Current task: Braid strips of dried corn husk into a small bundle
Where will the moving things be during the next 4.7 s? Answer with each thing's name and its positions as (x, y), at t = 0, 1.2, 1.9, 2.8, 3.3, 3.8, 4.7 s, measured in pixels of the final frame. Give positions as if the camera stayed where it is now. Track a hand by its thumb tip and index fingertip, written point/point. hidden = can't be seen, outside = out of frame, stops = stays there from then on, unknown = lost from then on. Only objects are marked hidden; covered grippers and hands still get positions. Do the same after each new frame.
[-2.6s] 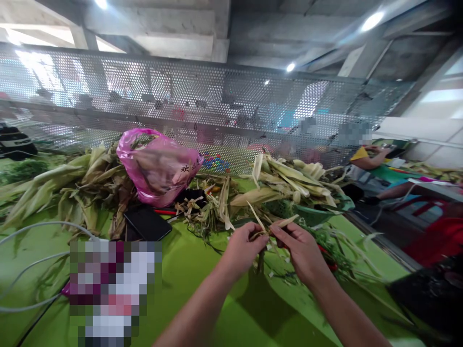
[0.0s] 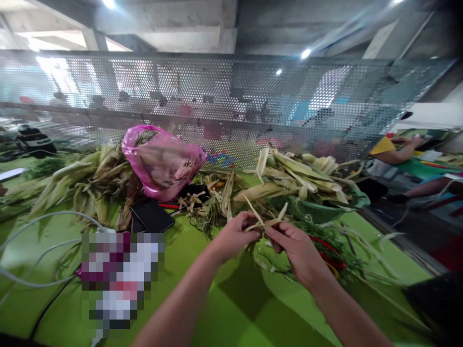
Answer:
small braided corn husk bundle: (263, 227) (248, 218) (252, 218) (258, 224) stops
left hand: (261, 235)/(263, 222) (252, 213)/(248, 217) (255, 217)/(250, 214) (267, 223)/(259, 227) (269, 226)/(260, 227) (268, 228)/(266, 229) (260, 234)/(262, 237)
right hand: (264, 226)/(263, 229) (249, 240)/(249, 234) (261, 236)/(258, 234) (269, 229)/(266, 225) (268, 229)/(265, 230) (271, 226)/(273, 221) (266, 229)/(264, 229)

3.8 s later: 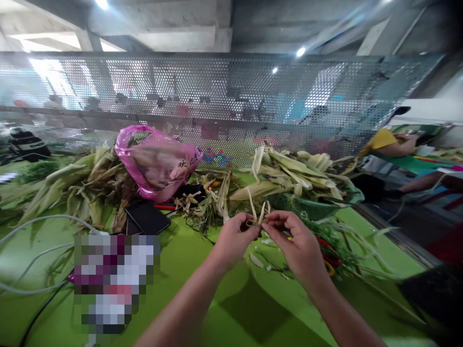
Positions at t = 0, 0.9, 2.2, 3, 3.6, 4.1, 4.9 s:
small braided corn husk bundle: (258, 224) (256, 225) (253, 227) (251, 227) (250, 233) (240, 222) (245, 222)
left hand: (263, 227)/(260, 227) (255, 233)/(258, 236) (259, 233)/(255, 240) (253, 233)/(245, 238) (256, 239)/(251, 246) (247, 212)/(245, 216) (254, 218)/(248, 221)
right hand: (266, 224)/(267, 220) (261, 228)/(259, 227) (263, 228)/(259, 227) (264, 230)/(261, 229) (261, 234)/(253, 230) (249, 239)/(244, 236) (249, 232)/(246, 234)

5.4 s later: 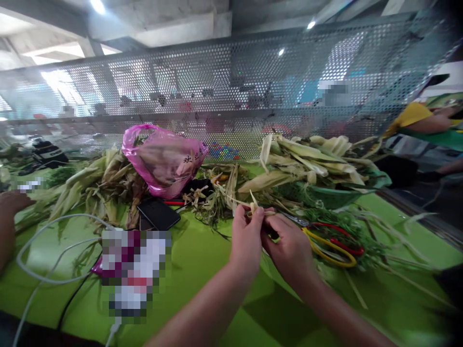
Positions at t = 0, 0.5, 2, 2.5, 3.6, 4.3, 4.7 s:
small braided corn husk bundle: (255, 211) (253, 210) (278, 220) (264, 216) (279, 222) (276, 222) (280, 223)
left hand: (263, 206)/(259, 210) (260, 201)/(252, 207) (281, 213)/(273, 226) (265, 205)/(262, 218) (286, 227)/(290, 226) (287, 232)/(288, 237) (288, 227)/(290, 236)
right hand: (260, 224)/(260, 231) (268, 226)/(271, 230) (282, 209)/(284, 213) (269, 218)/(271, 226) (280, 211)/(282, 217) (277, 215)/(277, 218) (284, 210)/(283, 208)

